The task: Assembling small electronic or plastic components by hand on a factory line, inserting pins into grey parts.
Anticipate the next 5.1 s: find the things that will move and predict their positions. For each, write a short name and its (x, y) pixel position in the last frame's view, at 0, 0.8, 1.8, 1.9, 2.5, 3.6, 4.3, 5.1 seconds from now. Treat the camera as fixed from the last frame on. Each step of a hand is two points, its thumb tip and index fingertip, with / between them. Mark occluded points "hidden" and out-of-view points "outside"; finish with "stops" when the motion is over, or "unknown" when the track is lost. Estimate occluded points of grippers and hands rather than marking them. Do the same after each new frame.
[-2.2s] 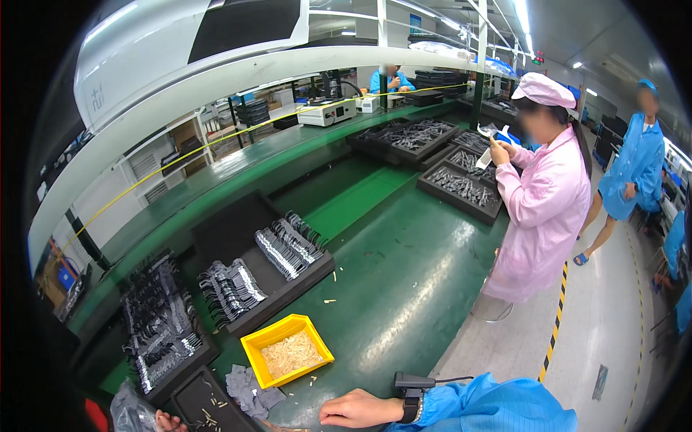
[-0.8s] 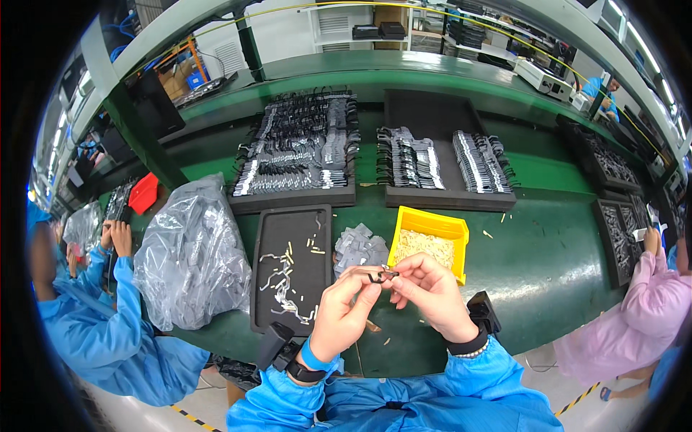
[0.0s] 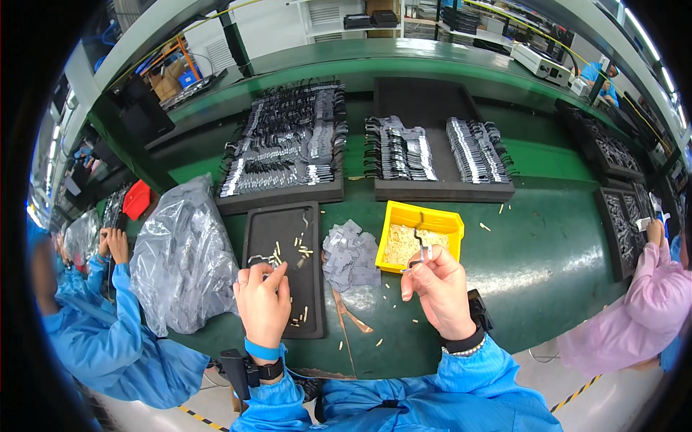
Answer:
black flex cable strip: (422, 247) (413, 245) (409, 267) (409, 267) (400, 257) (397, 263) (394, 252) (403, 267)
left hand: (282, 278)/(281, 263) (389, 261)/(403, 265) (403, 275)/(401, 265) (401, 274)/(400, 266) (388, 264)/(383, 250) (391, 269)/(380, 252) (384, 263)/(380, 239) (394, 270)/(397, 253)
right hand: (414, 267)/(419, 265) (419, 264)/(420, 255) (419, 265)/(423, 261) (424, 261)/(428, 258) (415, 267)/(418, 257) (405, 270)/(408, 264) (439, 247)/(443, 249) (423, 258)/(427, 256)

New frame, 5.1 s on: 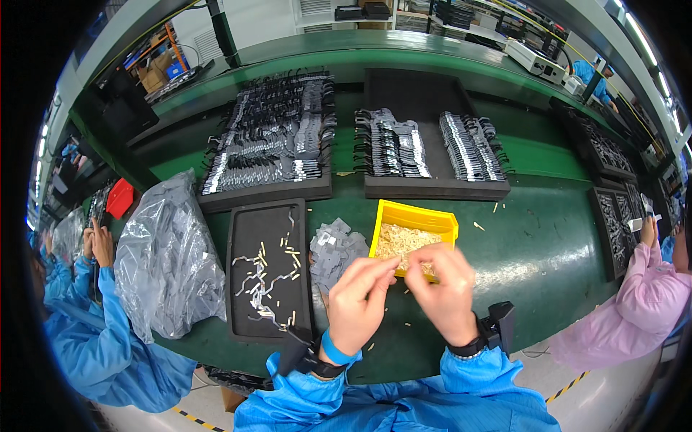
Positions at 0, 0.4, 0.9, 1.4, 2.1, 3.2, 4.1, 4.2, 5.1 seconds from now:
black flex cable strip: (397, 270) (388, 259) (395, 257) (389, 263) (393, 261) (392, 283) (409, 358) (408, 356) (402, 324)
flat grey plastic piece: hidden hidden hidden hidden hidden hidden hidden (340, 270) (373, 331)
left hand: (387, 273)/(391, 255) (380, 269)/(376, 240) (381, 267)/(379, 250) (384, 271)/(378, 254) (380, 269)/(380, 255) (383, 281)/(373, 257) (334, 264)/(327, 243) (332, 263)/(326, 242) (365, 327)/(376, 303)
right hand: (417, 260)/(423, 259) (440, 240)/(444, 235) (437, 242)/(433, 232) (400, 271)/(403, 265) (426, 252)/(431, 245) (447, 252)/(446, 248) (411, 367)/(416, 370) (411, 366)/(413, 369) (404, 324)/(401, 325)

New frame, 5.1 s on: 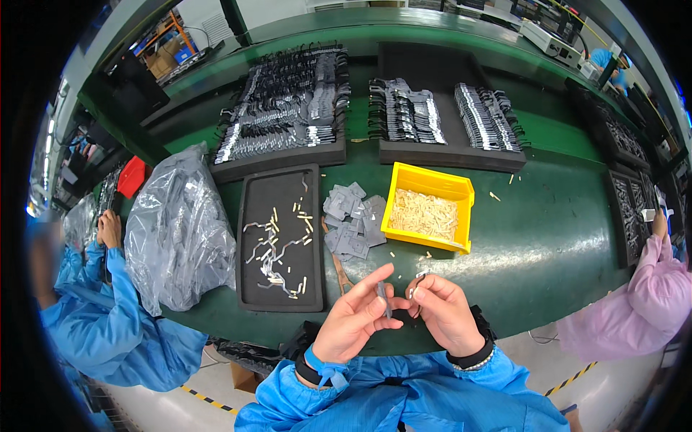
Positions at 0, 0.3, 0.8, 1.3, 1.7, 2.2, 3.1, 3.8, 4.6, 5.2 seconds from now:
black flex cable strip: (414, 292) (399, 296) (392, 305) (390, 307) (390, 307) (390, 307) (390, 304) (404, 294) (374, 303) (370, 304)
flat grey plastic piece: (384, 298) (386, 311) (385, 315) (384, 317) (384, 317) (385, 317) (385, 317) (393, 299) (384, 302) (380, 302)
left hand: (376, 293)/(388, 270) (383, 300)/(389, 287) (381, 304)/(382, 295) (379, 302)/(381, 295) (379, 303)/(380, 296) (379, 303)/(380, 295) (380, 304)/(380, 296) (401, 320)/(392, 272) (386, 305)/(389, 284) (386, 308)/(392, 292)
right hand: (416, 292)/(412, 293) (403, 301)/(399, 305) (398, 308)/(393, 311) (396, 308)/(394, 312) (395, 308)/(392, 312) (394, 309)/(391, 312) (390, 311)/(391, 315) (410, 295)/(405, 295) (401, 312)/(408, 303) (401, 308)/(404, 302)

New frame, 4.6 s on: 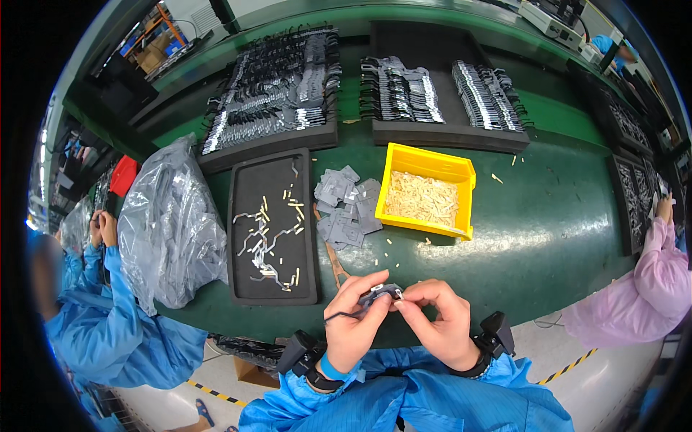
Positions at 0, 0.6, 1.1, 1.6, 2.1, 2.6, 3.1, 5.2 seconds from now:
black flex cable strip: (371, 295) (367, 297) (363, 302) (361, 304) (358, 301) (360, 301) (364, 306) (470, 130)
flat grey plastic piece: (382, 294) (377, 294) (375, 300) (373, 304) (373, 300) (374, 300) (375, 306) (458, 100)
left hand: (384, 297)/(387, 274) (383, 300)/(390, 283) (382, 307)/(388, 292) (381, 309)/(388, 300) (375, 303)/(380, 295) (378, 305)/(383, 296) (386, 309)/(385, 301) (393, 297)/(411, 298)

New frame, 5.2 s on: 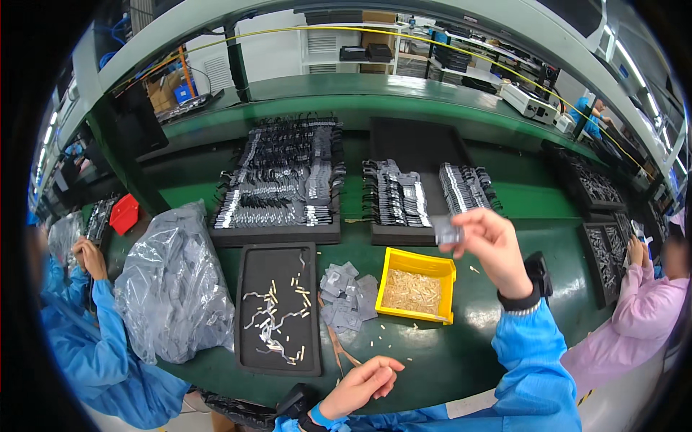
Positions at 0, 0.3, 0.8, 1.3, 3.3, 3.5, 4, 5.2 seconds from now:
black flex cable strip: (452, 240) (442, 167) (410, 177) hidden hidden hidden hidden hidden
flat grey plastic piece: (446, 229) (438, 158) (408, 174) (410, 184) stops
black flex cable strip: hidden hidden hidden hidden (382, 392) (396, 377) (409, 331) (401, 318)
left hand: (387, 370)/(401, 370) (388, 375)/(397, 375) (388, 375)/(397, 376) (389, 377)/(399, 377) (383, 385)/(373, 386) (387, 383)/(378, 384) (402, 341)/(404, 326) (387, 334)/(394, 321)
right hand: (462, 238)/(452, 228) (443, 161)/(445, 154) (416, 172)/(414, 167) (410, 177)/(410, 178) (386, 375)/(371, 379) (393, 375)/(385, 381) (418, 335)/(417, 330) (434, 304)/(438, 300)

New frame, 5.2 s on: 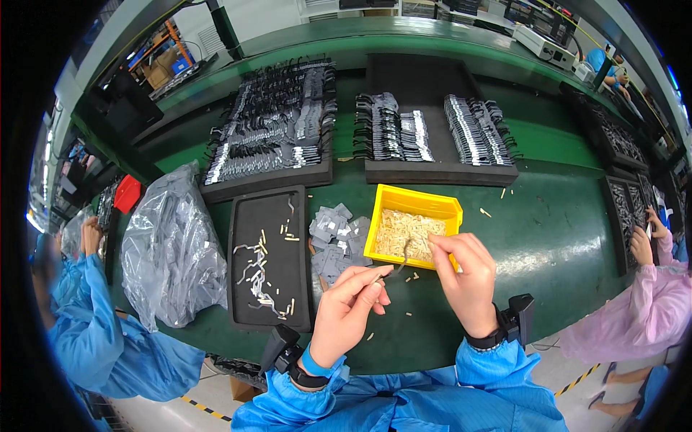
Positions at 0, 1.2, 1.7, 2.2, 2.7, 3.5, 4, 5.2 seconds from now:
black flex cable strip: (396, 267) (396, 274) (388, 275) (382, 279) (389, 279) (393, 282) (386, 288) (381, 299)
left hand: (379, 286)/(388, 271) (386, 288)/(377, 261) (382, 285)/(371, 261) (386, 295)/(366, 281) (379, 294)/(380, 272) (385, 300)/(393, 283) (374, 298)/(376, 274) (376, 303)/(369, 285)
right hand: (436, 251)/(439, 247) (431, 258)/(436, 256) (417, 277)/(420, 268) (400, 297)/(401, 287) (450, 246)/(452, 242) (404, 288)/(402, 281) (441, 252)/(445, 252) (401, 304)/(408, 300)

